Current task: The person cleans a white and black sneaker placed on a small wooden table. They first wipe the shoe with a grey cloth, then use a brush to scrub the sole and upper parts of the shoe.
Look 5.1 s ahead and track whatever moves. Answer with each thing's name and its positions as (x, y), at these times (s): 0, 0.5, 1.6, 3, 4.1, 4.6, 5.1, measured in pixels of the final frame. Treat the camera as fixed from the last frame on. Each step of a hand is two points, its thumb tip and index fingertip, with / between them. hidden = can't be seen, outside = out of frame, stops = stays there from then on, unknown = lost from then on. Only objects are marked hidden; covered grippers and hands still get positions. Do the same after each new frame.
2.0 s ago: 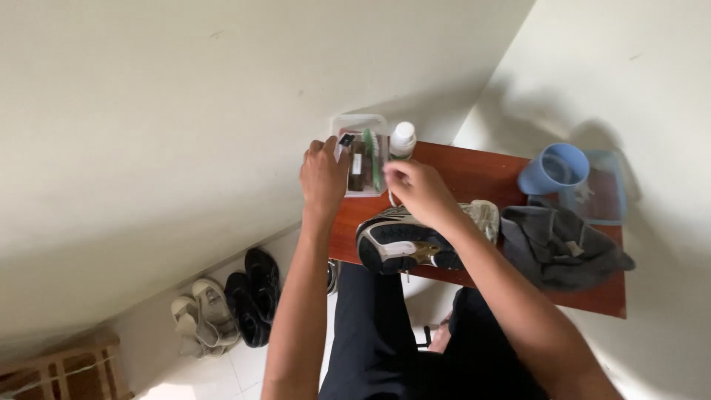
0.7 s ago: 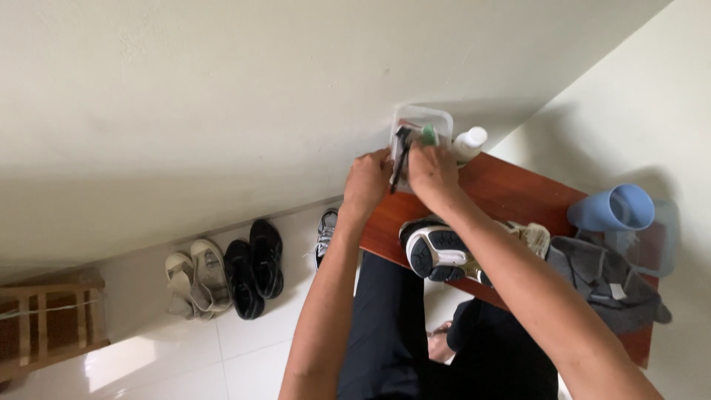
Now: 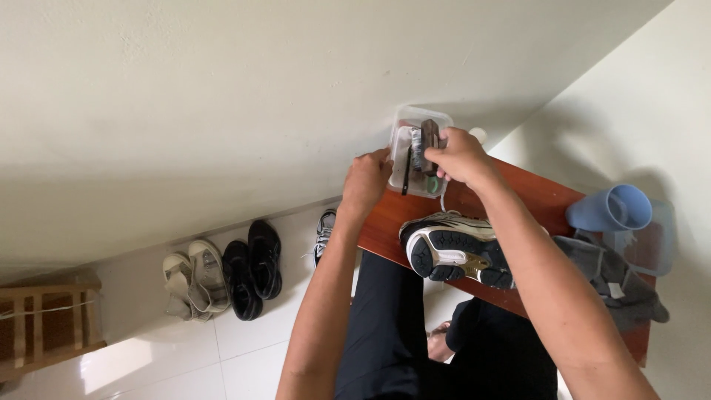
grey cloth: (609, 282) (609, 282) (609, 282) (609, 282) (604, 264) (648, 300) (694, 348)
brown wooden shoe brush: (425, 146) (412, 155) (425, 154) stops
left hand: (390, 165)/(391, 153) (391, 164)/(392, 152) (389, 164)/(388, 153) (489, 184)/(493, 161) (612, 319)/(616, 292) (632, 307)/(656, 285) outside
right hand: (422, 153)/(445, 141) (402, 167)/(417, 147) (421, 167)/(436, 170) (507, 172)/(516, 154) (602, 306)/(604, 291) (698, 310)/(706, 291) outside

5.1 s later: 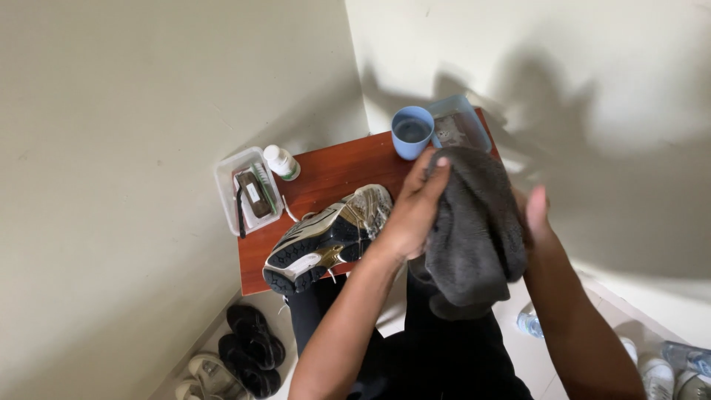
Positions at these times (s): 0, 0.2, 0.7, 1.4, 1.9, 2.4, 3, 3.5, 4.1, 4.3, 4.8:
white and black sneaker: (328, 238) (328, 238) (333, 242) (330, 249) (327, 254) (329, 234) (334, 239) (332, 237) stops
grey cloth: (471, 231) (469, 236) (458, 231) (397, 216) (395, 223) (464, 189) (411, 214) (421, 214) stops
left hand: (447, 156)/(468, 156) (460, 156)/(463, 154) (361, 270)/(342, 217) (336, 251)/(338, 240) (333, 256)/(340, 235) (334, 264)/(322, 218) (347, 261)/(333, 212) (341, 254)/(331, 211) (343, 256)/(331, 212) (342, 254)/(330, 213) (330, 235)/(328, 210)
right hand: (540, 173)/(483, 164) (505, 245)/(474, 206) (486, 217)/(466, 193) (389, 208)/(383, 206) (396, 229)/(388, 213) (501, 164)/(497, 150) (356, 224)/(347, 200) (377, 233)/(363, 222) (379, 197)/(369, 184) (365, 203)/(360, 193) (384, 226)/(370, 230)

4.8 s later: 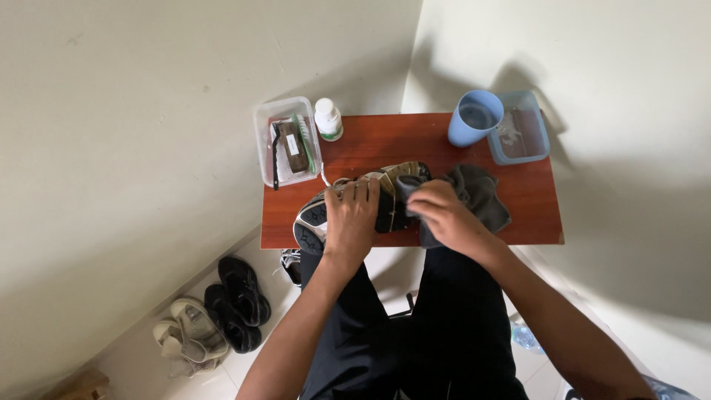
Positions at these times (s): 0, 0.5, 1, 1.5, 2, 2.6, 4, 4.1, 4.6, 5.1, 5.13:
grey cloth: (467, 200) (466, 200) (469, 202) (471, 204) (468, 204) (474, 204) (449, 200) (463, 203) (475, 211) (489, 198) (489, 198)
left hand: (367, 204)/(374, 177) (372, 237)/(371, 180) (372, 233)/(372, 178) (373, 233)/(372, 177) (372, 227)/(374, 179) (374, 239)/(372, 178) (370, 211)/(372, 181) (373, 213)/(373, 180) (376, 244)/(373, 183) (375, 230)/(372, 179) (375, 229)/(372, 179)
right hand: (419, 207)/(405, 208) (424, 194)/(417, 177) (442, 185)/(438, 167) (435, 213)/(425, 203) (407, 227)/(398, 225) (434, 189)/(435, 183) (472, 174)/(478, 168) (496, 171)/(510, 162) (476, 212)/(532, 175) (453, 184)/(466, 171) (444, 185)/(452, 173)

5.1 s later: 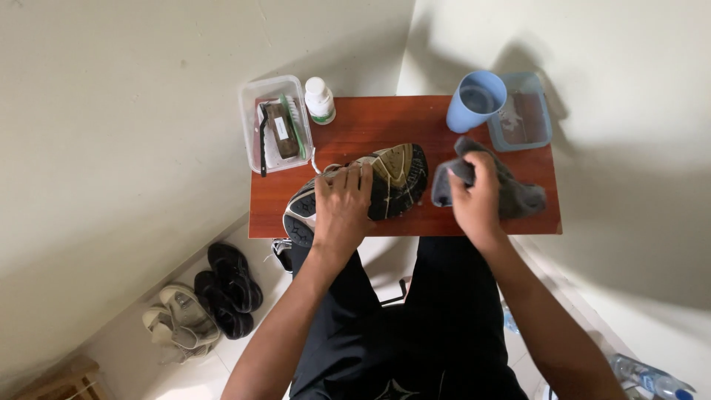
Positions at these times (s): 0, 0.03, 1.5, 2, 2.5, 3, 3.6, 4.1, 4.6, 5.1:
white and black sneaker: (357, 191) (357, 190) (355, 188) (356, 187) (356, 187) (355, 189) (356, 183) (377, 172) (375, 174) (352, 178)
grey cloth: (489, 184) (488, 185) (473, 183) (476, 182) (470, 179) (473, 185) (472, 191) (483, 198) (459, 181) (441, 181)
left hand: (369, 216)/(366, 163) (369, 216)/(367, 163) (368, 208)/(365, 162) (366, 209)/(367, 160) (367, 210)/(367, 161) (368, 212)/(367, 162) (365, 204)/(362, 160) (370, 214)/(329, 167) (376, 212)/(341, 161) (351, 208)/(330, 162)
right hand: (452, 169)/(466, 155) (442, 170)/(451, 157) (441, 171)/(438, 161) (438, 201)/(418, 196) (420, 195)/(402, 191) (421, 202)/(409, 199) (437, 170)/(440, 159) (449, 181)/(446, 170) (474, 152)/(478, 141) (397, 212)/(387, 208)

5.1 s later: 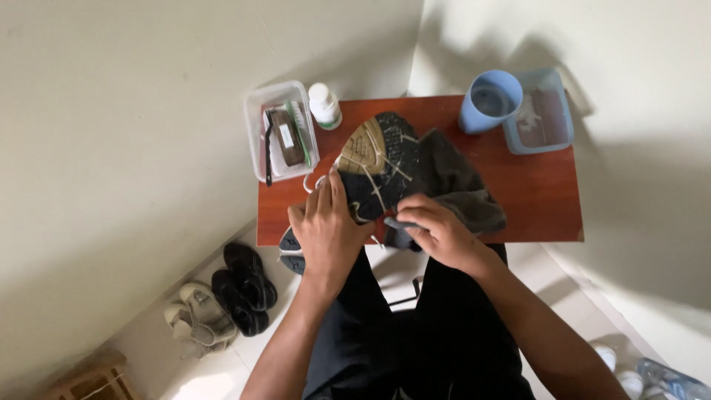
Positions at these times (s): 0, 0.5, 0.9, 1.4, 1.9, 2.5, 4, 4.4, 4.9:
white and black sneaker: (358, 187) (352, 204) (353, 203) (352, 210) (351, 208) (350, 207) (353, 205) (357, 201) (358, 202)
grey cloth: (450, 189) (457, 189) (443, 199) (452, 203) (455, 196) (456, 195) (449, 197) (490, 181) (494, 184)
left hand: (357, 217)/(334, 171) (361, 226)/(351, 181) (366, 237)/(349, 190) (360, 243)/(361, 194) (359, 237)/(359, 189) (362, 240)/(360, 188) (358, 236)/(361, 189) (374, 240)/(372, 183) (381, 216)/(386, 198)
right hand: (405, 220)/(394, 217) (415, 201)/(395, 191) (431, 170)/(432, 155) (424, 185)/(425, 172) (416, 177)/(412, 166) (427, 182)/(425, 173) (456, 229)/(456, 199) (510, 202)/(526, 168) (466, 213)/(495, 178)

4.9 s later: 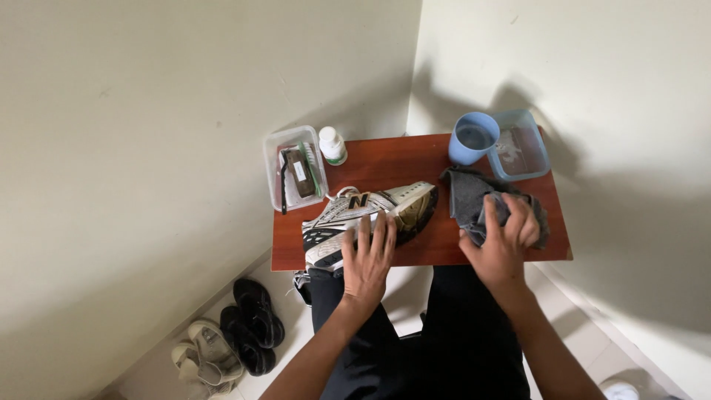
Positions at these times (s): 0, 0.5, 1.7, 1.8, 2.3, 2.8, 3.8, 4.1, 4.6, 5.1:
grey cloth: (489, 207) (503, 212) stops
brown wooden shoe brush: (300, 172) (300, 172) (300, 172) (296, 163) (298, 158) (295, 147) (318, 140) (484, 135) (524, 142) (504, 140)
left hand: (387, 235)/(391, 217) (392, 234)/(399, 220) (292, 225)/(272, 211) (290, 223)/(274, 211) (292, 225)/(280, 216) (289, 227)/(275, 217) (331, 201)/(300, 171) (452, 204)/(433, 161) (522, 199)/(519, 175) (516, 197)/(513, 180)
right hand: (465, 233)/(487, 200) (416, 241)/(426, 213) (296, 198)/(297, 188) (299, 186)/(306, 178) (302, 177)/(305, 161) (295, 160)/(312, 139) (325, 162)/(318, 142) (485, 158)/(484, 129) (519, 152)/(534, 138) (502, 150)/(511, 139)

